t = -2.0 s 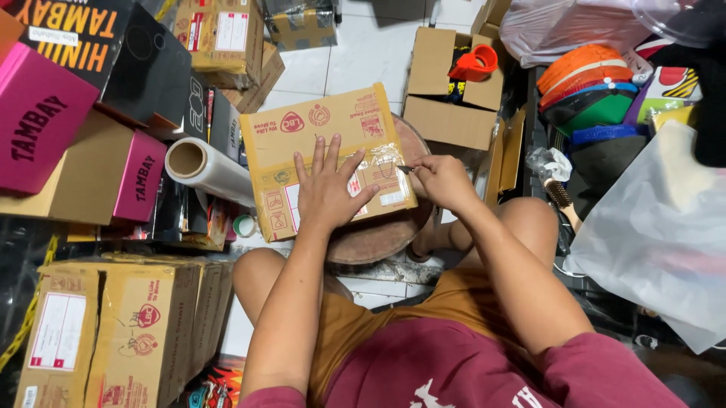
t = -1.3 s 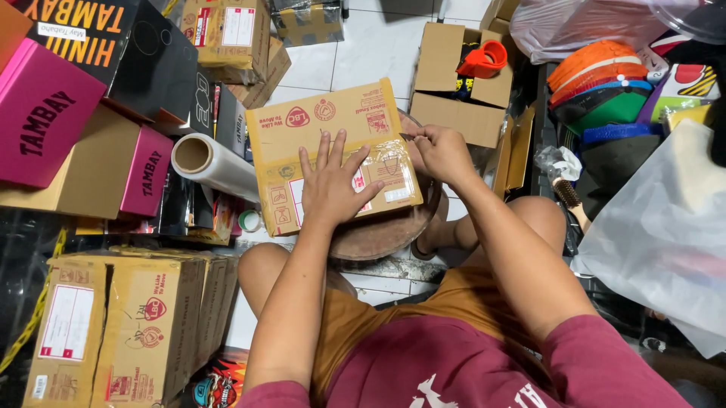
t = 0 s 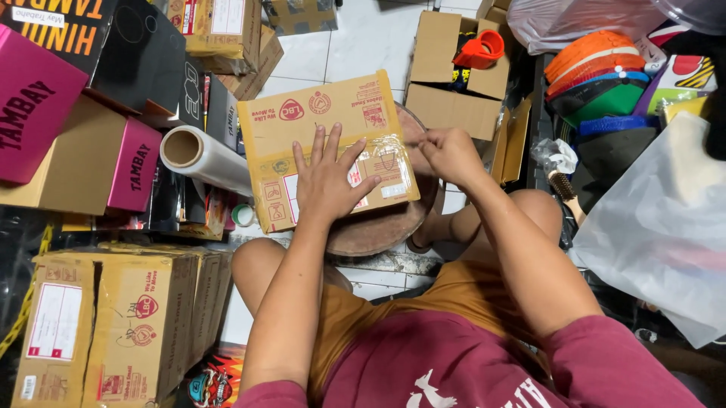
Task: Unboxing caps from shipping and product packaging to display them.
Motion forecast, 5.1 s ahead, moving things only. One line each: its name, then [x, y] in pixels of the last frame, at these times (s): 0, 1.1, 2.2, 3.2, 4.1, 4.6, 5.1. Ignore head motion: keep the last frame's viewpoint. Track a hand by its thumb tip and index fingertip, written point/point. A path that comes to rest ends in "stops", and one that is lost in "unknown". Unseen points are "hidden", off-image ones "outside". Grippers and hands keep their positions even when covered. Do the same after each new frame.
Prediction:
brown LBC cardboard shipping box: [328, 151] [327, 148] [328, 151] [338, 179] [321, 178] [330, 176] [320, 139]
small metal cutting tool: [417, 142] [420, 143] [416, 130] [380, 145] [364, 151] [366, 152] [449, 149]
left hand: [378, 181]/[362, 141] [378, 178]/[360, 138] [377, 177]/[358, 138] [363, 141]/[334, 97] [313, 106]/[312, 101] [311, 248]/[301, 221] [348, 221]/[338, 202]
right hand: [422, 148]/[418, 148] [428, 146]/[422, 141] [427, 131]/[420, 127] [388, 124]/[382, 117] [375, 130]/[372, 121] [374, 133]/[371, 124] [461, 129]/[455, 115]

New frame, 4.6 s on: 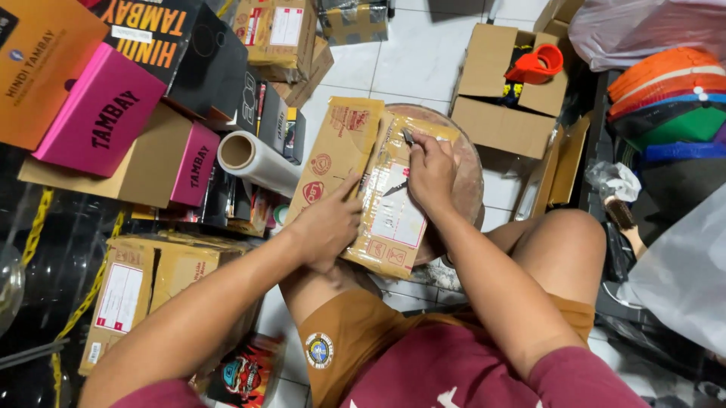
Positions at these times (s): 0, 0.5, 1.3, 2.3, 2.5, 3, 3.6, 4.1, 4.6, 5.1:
brown LBC cardboard shipping box: [368, 187] [361, 152] [364, 152] [360, 154] stops
small metal cutting tool: [405, 164] [491, 168] [455, 152] [456, 134] [447, 149] [439, 181] [430, 205] [451, 202] [429, 175] [430, 178]
left hand: [343, 256]/[336, 229] [381, 233]/[373, 213] [418, 180]/[412, 177] [417, 178]/[412, 177] [417, 177]/[412, 176] [415, 176]/[412, 175] [413, 175]/[410, 175] [413, 176]/[410, 176] [415, 178]/[411, 176] [423, 179]/[411, 182]
right hand: [414, 147]/[412, 137] [505, 148]/[501, 133] [465, 140]/[457, 134] [465, 140]/[459, 135] [457, 152]/[451, 146] [446, 182]/[442, 176] [435, 208]/[430, 201] [456, 210]/[447, 199] [444, 182]/[435, 173] [445, 188]/[434, 176]

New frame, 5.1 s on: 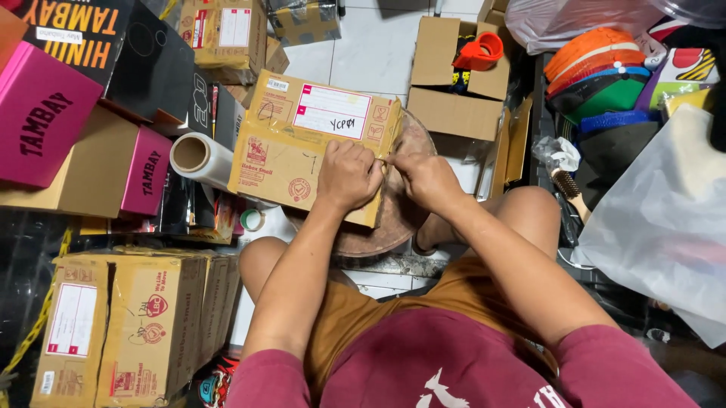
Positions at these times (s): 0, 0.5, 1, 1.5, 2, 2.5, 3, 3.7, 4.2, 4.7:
brown LBC cardboard shipping box: [315, 148] [319, 151] [313, 167] [296, 168] [328, 149] [350, 143] [317, 161] [321, 171] stops
small metal cutting tool: [387, 161] [385, 160] [389, 160] [356, 161] [349, 172] [444, 73] [424, 191] [398, 156] [402, 159] [402, 163]
left hand: [379, 163]/[369, 167] [375, 168]/[364, 172] [345, 255]/[335, 252] [308, 278]/[322, 258] [250, 251]/[268, 217] [299, 208]/[297, 185] [299, 159]/[295, 141] [386, 173]/[377, 160] [383, 165]/[377, 164] [387, 152]/[379, 163]
right hand: [401, 170]/[390, 159] [396, 168]/[389, 159] [397, 162]/[393, 151] [361, 167]/[368, 145] [363, 176]/[370, 160] [428, 92]/[447, 95] [405, 200]/[426, 198] [412, 153]/[413, 156] [413, 164]/[406, 157] [413, 169]/[408, 162]

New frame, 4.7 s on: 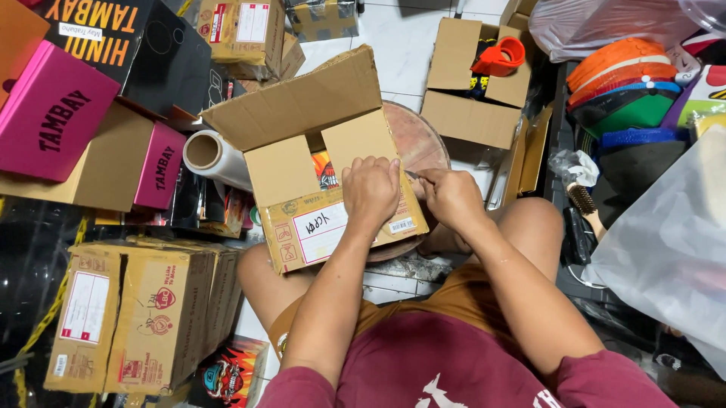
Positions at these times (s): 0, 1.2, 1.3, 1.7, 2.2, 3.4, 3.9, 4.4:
brown LBC cardboard shipping box: [329, 178] [331, 178] [333, 177] [331, 172] [336, 164] [339, 159] [333, 159] [330, 162]
small metal cutting tool: [412, 175] [415, 186] [411, 188] [412, 156] [402, 156] hidden hidden hidden
black Kasolid cap box with flame artwork: [324, 170] [324, 170] [324, 170] [324, 170] [324, 170] [324, 170] [315, 177] [286, 182]
left hand: [396, 163]/[388, 173] [395, 164]/[387, 178] [392, 164]/[386, 179] [429, 189]/[400, 196] [388, 303]/[383, 278] [361, 210]/[350, 188] [240, 185]/[229, 167] [249, 211]/[219, 203]
right hand: [422, 181]/[418, 173] [423, 191]/[419, 183] [421, 191]/[417, 183] [421, 162]/[422, 155] [389, 177]/[404, 155] [444, 176]/[455, 134] [374, 154]/[395, 114] [334, 150]/[356, 131]

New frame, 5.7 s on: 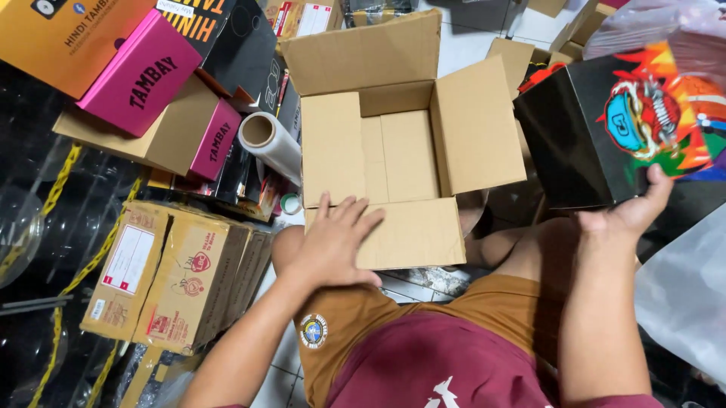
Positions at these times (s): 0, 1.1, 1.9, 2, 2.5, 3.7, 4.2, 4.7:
brown LBC cardboard shipping box: [383, 153] [327, 143] [284, 252] [279, 239] [292, 243] [100, 264] [109, 275] [109, 275]
black Kasolid cap box with flame artwork: [613, 127] [467, 186] [487, 183] stops
left hand: [376, 283]/[380, 212] [271, 251]/[291, 219] [281, 335]/[263, 316] [280, 307]/[238, 286] [262, 285]/[198, 256] [117, 370]/[165, 349] [154, 363]/[192, 346] [175, 353]/[205, 338]
right hand: [659, 163]/[640, 128] [478, 160]/[504, 129] [350, 177]/[348, 150] [358, 182]/[348, 162] [359, 204]/[362, 183] [205, 241]/[206, 203] [207, 240]/[208, 196] [220, 244]/[214, 205]

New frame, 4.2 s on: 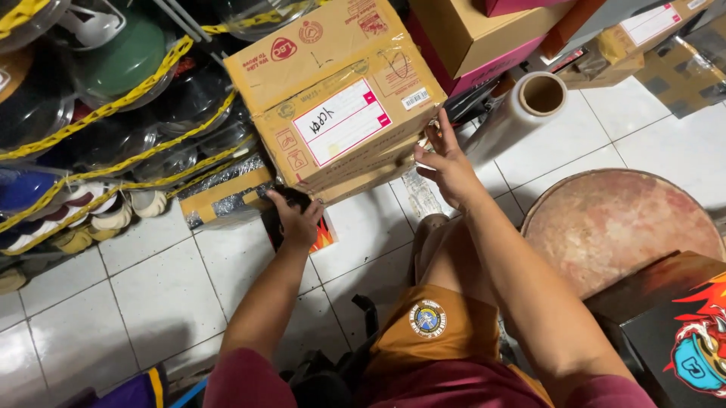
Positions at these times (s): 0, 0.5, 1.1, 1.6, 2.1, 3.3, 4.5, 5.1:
black Kasolid cap box with flame artwork: [678, 338] [678, 338] [678, 338] [678, 338] [678, 338] [674, 276] [623, 280] [637, 254]
left hand: [266, 193]/[287, 201] [281, 199]/[300, 203] [335, 225]/[337, 227] [359, 242]/[357, 236] [504, 232]/[519, 194] [635, 319]/outside [599, 279]/[627, 279] [637, 321]/[688, 249]
right hand: [418, 154]/[443, 111] [423, 167]/[440, 125] [443, 208]/[447, 168] [452, 222]/[456, 185] [705, 328]/outside outside [657, 371]/[673, 310] [633, 309]/[638, 291]

